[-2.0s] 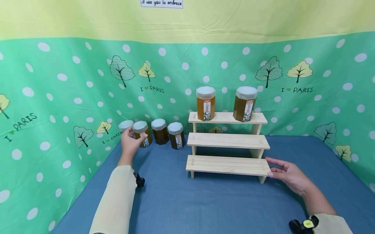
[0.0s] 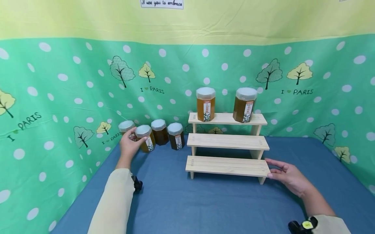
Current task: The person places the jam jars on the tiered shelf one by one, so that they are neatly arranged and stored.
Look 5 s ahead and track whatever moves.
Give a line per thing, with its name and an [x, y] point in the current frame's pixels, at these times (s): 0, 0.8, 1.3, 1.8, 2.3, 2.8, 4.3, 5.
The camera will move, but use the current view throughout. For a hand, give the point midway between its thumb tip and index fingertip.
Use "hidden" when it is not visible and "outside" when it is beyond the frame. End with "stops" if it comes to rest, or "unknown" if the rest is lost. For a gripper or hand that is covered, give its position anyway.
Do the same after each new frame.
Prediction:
amber jam jar with pale lid: [145, 138] [146, 141] [145, 142] [146, 143] [147, 146] [148, 148] [155, 153] [162, 151]
left hand: [138, 133] [139, 136] [139, 135] [140, 137] [142, 139] [142, 141] [150, 146] [158, 143]

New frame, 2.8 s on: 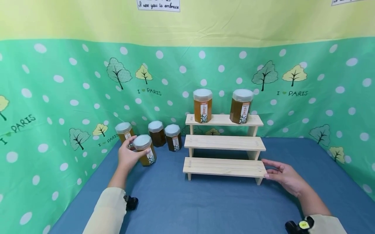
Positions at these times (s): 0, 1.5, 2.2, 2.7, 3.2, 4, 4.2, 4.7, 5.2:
amber jam jar with pale lid: [145, 150] [152, 155] [159, 153] [166, 150] [175, 148] [188, 146] [191, 145] [201, 142] [212, 140]
left hand: [140, 143] [148, 148] [155, 145] [162, 142] [171, 140] [186, 138] [190, 137] [200, 133] [211, 131]

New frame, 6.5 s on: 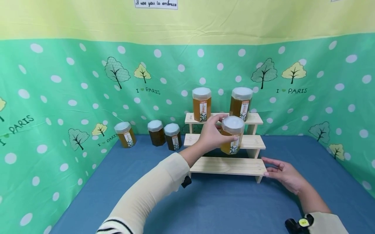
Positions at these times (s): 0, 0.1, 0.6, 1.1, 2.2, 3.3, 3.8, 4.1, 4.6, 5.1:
amber jam jar with pale lid: [231, 135] [232, 135] [236, 132] [241, 130] stops
left hand: [232, 126] [232, 125] [234, 124] [240, 122] [234, 122] [211, 127] [205, 131] [196, 132] [180, 131] [171, 132]

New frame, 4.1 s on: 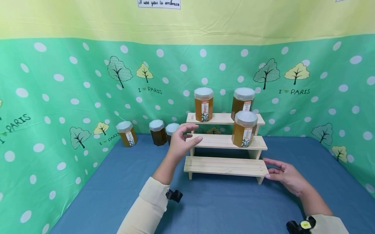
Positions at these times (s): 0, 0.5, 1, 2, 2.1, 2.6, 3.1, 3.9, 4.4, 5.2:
left hand: [198, 132] [182, 131] [173, 132] [153, 130] [152, 130] [148, 127] [148, 127] [153, 124] [153, 124] [153, 128]

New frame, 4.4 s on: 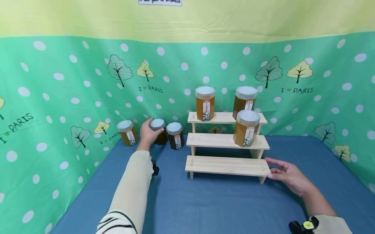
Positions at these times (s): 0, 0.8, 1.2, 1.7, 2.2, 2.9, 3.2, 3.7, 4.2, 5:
dark brown jam jar with pale lid: [159, 131] [158, 135] [159, 138] [159, 141] [159, 145] [160, 148] [160, 148] [161, 145] [165, 142] [178, 138]
left hand: [154, 123] [154, 127] [153, 130] [154, 133] [154, 137] [155, 139] [155, 139] [157, 136] [161, 131] [175, 127]

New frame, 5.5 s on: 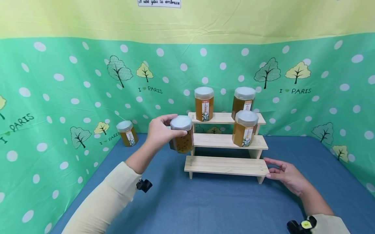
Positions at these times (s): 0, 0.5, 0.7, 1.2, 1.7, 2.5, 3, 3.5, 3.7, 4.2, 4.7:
dark brown jam jar with pale lid: [182, 135] [188, 133] [190, 133] [196, 131] [202, 128] stops
left hand: [179, 123] [186, 123] [188, 122] [194, 120] [198, 118] [196, 120] [188, 126] [179, 129] [175, 130] [167, 131] [165, 130]

